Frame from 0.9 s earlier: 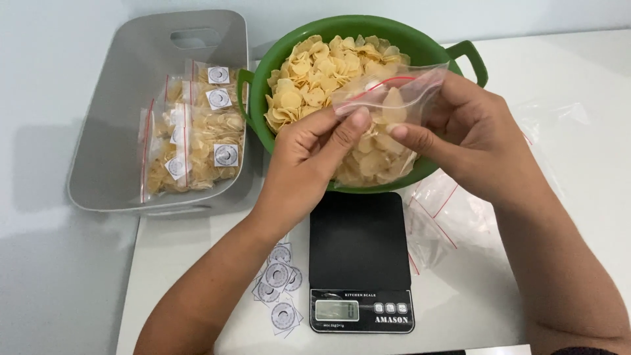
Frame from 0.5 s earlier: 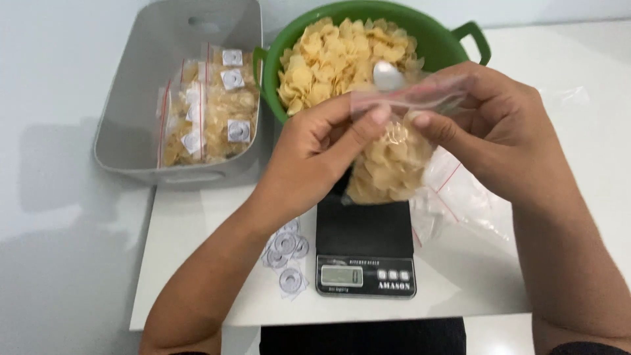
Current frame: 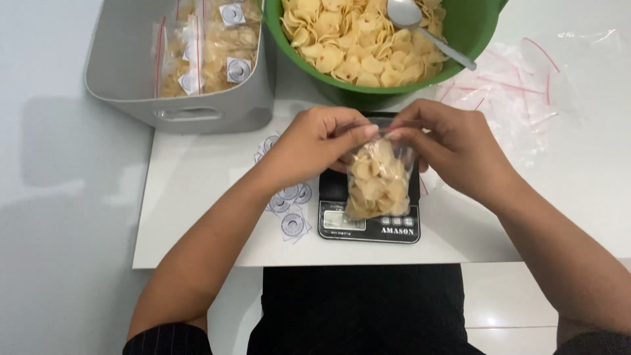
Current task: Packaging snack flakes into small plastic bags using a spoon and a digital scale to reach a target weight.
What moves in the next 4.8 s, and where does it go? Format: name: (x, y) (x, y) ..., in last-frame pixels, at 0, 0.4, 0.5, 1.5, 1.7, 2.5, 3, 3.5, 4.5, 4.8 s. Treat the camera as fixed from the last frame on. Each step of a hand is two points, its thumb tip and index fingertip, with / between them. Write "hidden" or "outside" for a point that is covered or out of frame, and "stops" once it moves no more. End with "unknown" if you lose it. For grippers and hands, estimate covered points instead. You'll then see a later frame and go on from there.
clear zip bag of snack flakes: (379, 173) (362, 152) (365, 154) (362, 159) (362, 159) (363, 160) (384, 117) (407, 16) (394, 49) (398, 42)
left hand: (374, 132)/(377, 143) (340, 111)/(341, 122) (341, 116)/(343, 126) (316, 108)/(318, 113) (316, 109)/(318, 113) (338, 137)/(333, 140) (351, 63)/(348, 73) outside (380, 10)/(375, 6) (403, 23)/outside
right hand: (395, 134)/(395, 135) (383, 135)/(384, 121) (385, 139)/(385, 122) (405, 118)/(403, 120) (405, 117)/(403, 120) (384, 133)/(383, 116) (397, 147)/(395, 105) (428, 8)/outside (411, 12)/(406, 9) (420, 4)/(422, 8)

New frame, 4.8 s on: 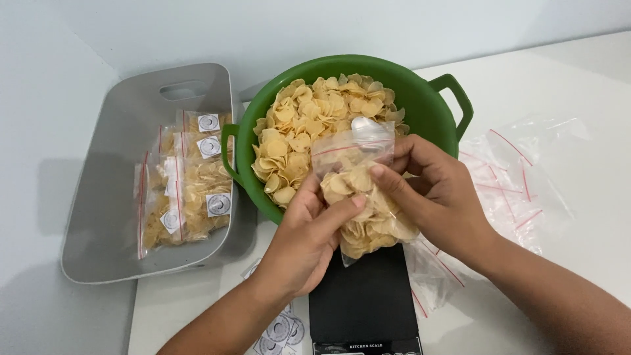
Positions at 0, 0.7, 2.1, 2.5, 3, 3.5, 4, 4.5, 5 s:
clear zip bag of snack flakes: (362, 197) (353, 199) (359, 214) (357, 228) (347, 229) (345, 232) (349, 224) (347, 249) (351, 310)
left hand: (360, 199)/(354, 154) (348, 198)/(338, 160) (354, 201)/(359, 175) (346, 190)/(348, 175) (330, 182)/(337, 180) (330, 183)/(333, 165) (343, 200)/(352, 186) (352, 254)/(362, 231) (332, 273)/(341, 264)
right hand: (375, 171)/(378, 172) (374, 183)/(372, 172) (370, 186)/(385, 192) (371, 192)/(382, 193) (365, 196)/(355, 185) (362, 201)/(358, 185) (377, 216)/(378, 182) (380, 238)/(381, 229) (355, 273)/(358, 269)

